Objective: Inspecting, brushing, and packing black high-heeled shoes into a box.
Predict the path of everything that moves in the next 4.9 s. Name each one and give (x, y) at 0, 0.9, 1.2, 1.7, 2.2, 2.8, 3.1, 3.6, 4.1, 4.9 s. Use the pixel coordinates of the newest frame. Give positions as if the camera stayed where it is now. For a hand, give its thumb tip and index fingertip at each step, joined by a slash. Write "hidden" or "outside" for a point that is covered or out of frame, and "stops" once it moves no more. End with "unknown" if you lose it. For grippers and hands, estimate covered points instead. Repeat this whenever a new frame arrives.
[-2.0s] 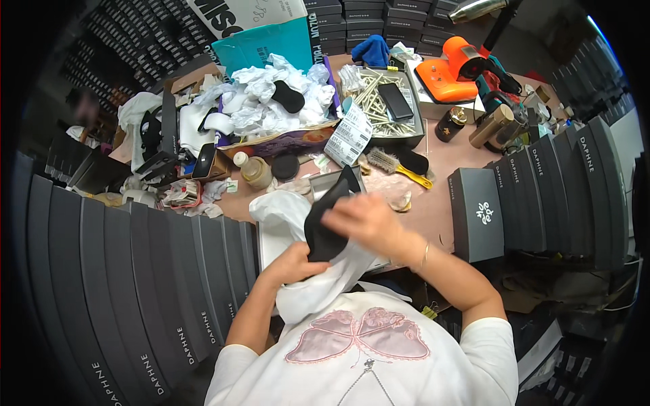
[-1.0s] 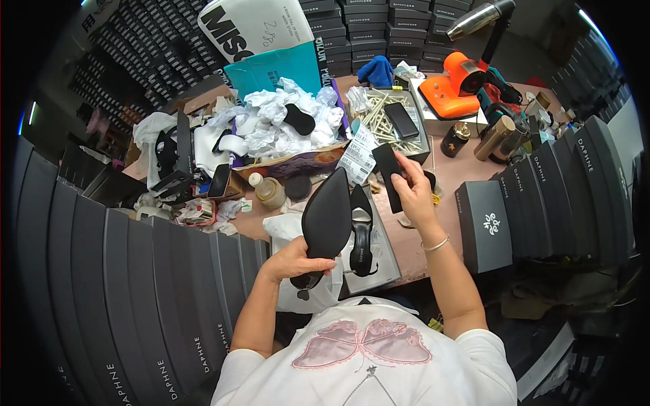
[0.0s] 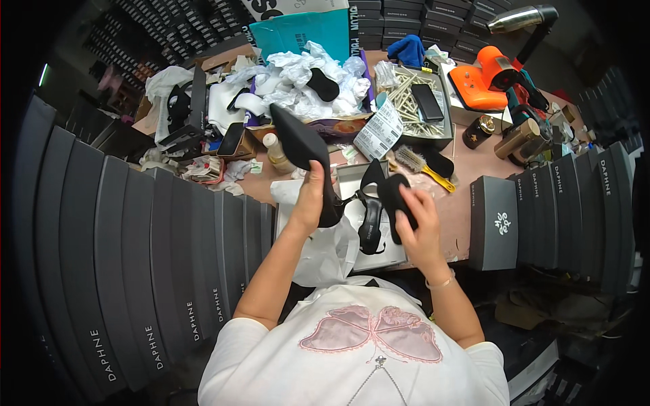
black pointed high-heeled shoe: (308, 160) (351, 261) (332, 197) (355, 233) (323, 236) (289, 213) (285, 217) stops
black pointed high-heeled shoe: (372, 207) (372, 207) (372, 207) (372, 207) (372, 207) (372, 207) (375, 212) (367, 213) (327, 219) (332, 230)
black rectangular sponge brush: (399, 203) (311, 239) (422, 226) (388, 230) (346, 234) (388, 215) (375, 214) (370, 220) (359, 221) (399, 242)
left hand: (314, 161)/(334, 167) (347, 225)/(365, 226) (334, 216)/(348, 213) (324, 216)/(335, 211) (315, 218)/(332, 214) (289, 234)/(300, 233) (317, 242)/(324, 240) (356, 243)/(363, 250) (335, 215)/(361, 222) (333, 229)/(347, 227)
right hand: (397, 216)/(403, 189) (353, 255)/(333, 229) (428, 230)/(431, 207) (362, 272)/(351, 265) (367, 247)/(358, 236) (385, 217)/(395, 203) (366, 225)/(394, 200) (364, 222)/(365, 218) (350, 235)/(347, 196) (397, 247)/(402, 224)

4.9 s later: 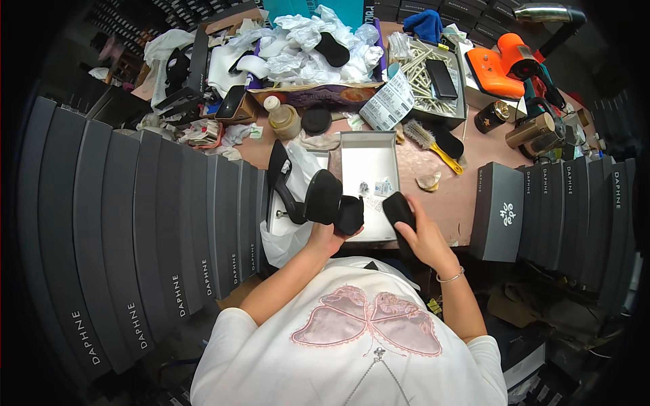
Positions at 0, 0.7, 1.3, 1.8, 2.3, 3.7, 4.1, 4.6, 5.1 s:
black pointed high-heeled shoe: (332, 202) (348, 232) (398, 201) (396, 204) (374, 219) (374, 195) stops
black rectangular sponge brush: (400, 219) (408, 184) (414, 153) stops
left hand: (333, 200)/(348, 199) (334, 204)/(342, 203) (378, 219)/(391, 226) (386, 240)/(386, 224) (349, 203)/(359, 189) (352, 207)/(354, 204) (365, 192)/(363, 184) (363, 181)/(357, 192) (348, 163)/(344, 163)
right hand: (399, 225)/(406, 202) (355, 232)/(353, 227) (396, 257)/(389, 224) (402, 240)/(400, 214) (388, 250)/(389, 227) (361, 224)/(362, 214) (356, 215)/(360, 212) (363, 220)/(363, 217) (389, 207)/(390, 208)

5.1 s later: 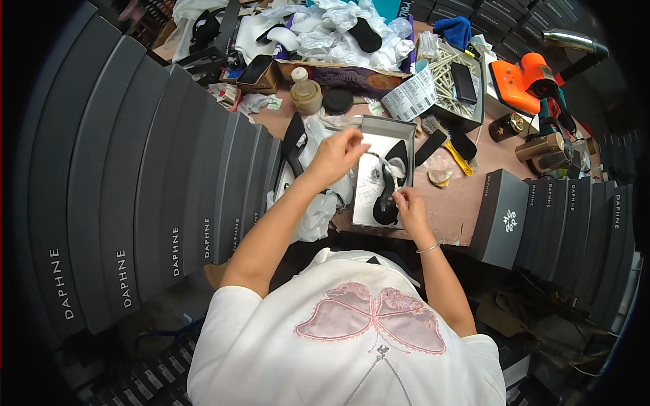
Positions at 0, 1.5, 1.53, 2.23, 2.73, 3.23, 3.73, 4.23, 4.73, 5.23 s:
small metal thread snips: hidden hidden hidden hidden hidden hidden (357, 206) (359, 208) (355, 206) (375, 197)
left hand: (365, 143)/(360, 143) (332, 202)/(343, 201) (331, 202)/(342, 201) (325, 194)/(335, 191) (326, 196)/(338, 198) (334, 194)/(345, 195) (334, 201)/(343, 199) (337, 202)/(345, 199) (343, 205)/(347, 203) (335, 197)/(341, 200)
right hand: (397, 194)/(397, 195) (394, 142)/(392, 138) (392, 133)/(390, 129) (362, 126)/(363, 121) (386, 106)/(390, 105) (409, 86)/(411, 81) (355, 215)/(355, 199) (354, 212)/(357, 201) (352, 212)/(354, 199) (362, 207)/(364, 192)

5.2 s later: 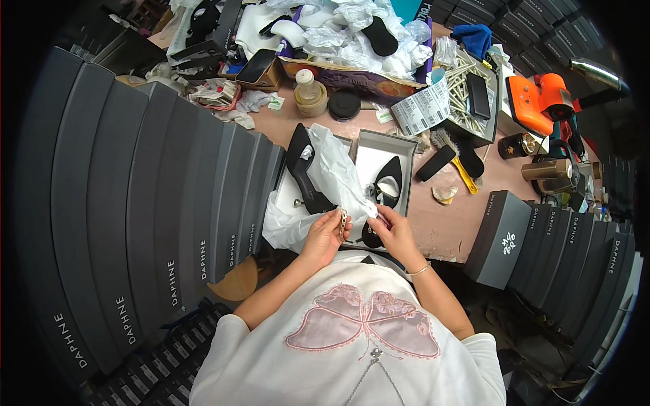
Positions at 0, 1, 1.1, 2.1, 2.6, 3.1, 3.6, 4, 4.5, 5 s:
small metal thread snips: (380, 216) (395, 249) (389, 254) (365, 266) (360, 259) (365, 261) (395, 259) (385, 234) (376, 191) (399, 222)
left hand: (338, 212)/(344, 215) (369, 247)/(378, 248) (367, 247)/(376, 248) (351, 258)/(357, 256) (355, 256)/(357, 256) (353, 260)/(349, 263) (316, 253)/(317, 261) (334, 275)/(342, 275) (357, 211)/(361, 207) (365, 213)/(377, 215)
right hand: (365, 226)/(369, 209) (378, 260)/(385, 252) (379, 262)/(387, 252) (358, 272)/(360, 255) (358, 266)/(364, 252) (357, 267)/(360, 271) (389, 255)/(391, 265) (374, 240)/(379, 238) (370, 206)/(377, 191) (390, 233)/(392, 219)

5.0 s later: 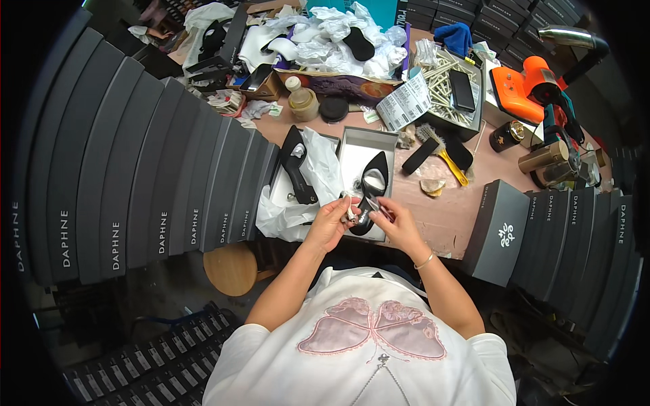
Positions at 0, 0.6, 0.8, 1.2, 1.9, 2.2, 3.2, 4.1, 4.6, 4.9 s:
small metal thread snips: (379, 207) (366, 227) (367, 226) (366, 228) (366, 226) (367, 232) (370, 234) (370, 233) (367, 231) (364, 226)
left hand: (345, 198)/(358, 201) (349, 207)/(362, 209) (354, 217)/(362, 206) (358, 225)/(361, 209) (356, 223)/(365, 220) (353, 222)/(362, 221) (351, 224)/(363, 223) (352, 225)/(363, 224) (353, 224)/(360, 228) (357, 229)/(362, 233)
right hand: (369, 217)/(373, 205) (365, 236)/(369, 221) (367, 236)/(371, 221) (365, 234)/(366, 227) (365, 234)/(370, 222) (367, 238)/(372, 224) (370, 241)/(374, 226) (371, 243)/(375, 228) (366, 239)/(371, 226) (366, 235)/(371, 221)

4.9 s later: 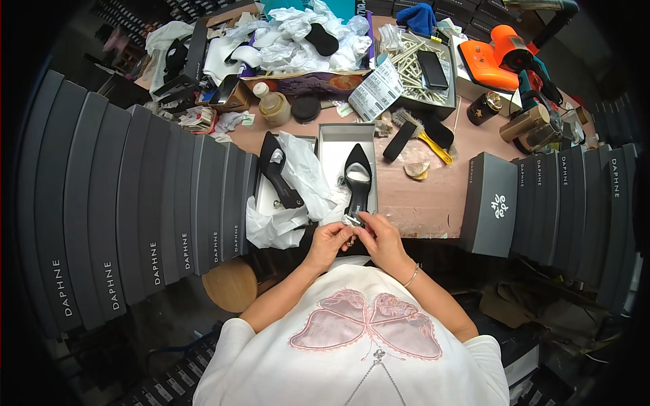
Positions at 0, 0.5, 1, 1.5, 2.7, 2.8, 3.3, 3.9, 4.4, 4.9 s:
small metal thread snips: (354, 221) (359, 225) (361, 227) (361, 228) (361, 198) (374, 199) (360, 223) (353, 211) (354, 209) (393, 176)
left hand: (348, 226)/(354, 229) (341, 219)/(354, 218) (343, 221)/(354, 222) (343, 220)/(354, 219) (353, 225)/(359, 227) (345, 219)/(353, 216) (351, 225)/(353, 207) (354, 225)/(357, 220) (354, 221)/(363, 225) (333, 206)/(338, 206)
right hand: (358, 230)/(361, 216) (363, 234)/(365, 218) (363, 235)/(365, 220) (363, 237)/(365, 221) (365, 212)/(367, 200) (373, 209)/(375, 200) (361, 229)/(364, 214) (357, 220)/(360, 206) (359, 199)/(352, 202) (373, 184)/(375, 183)

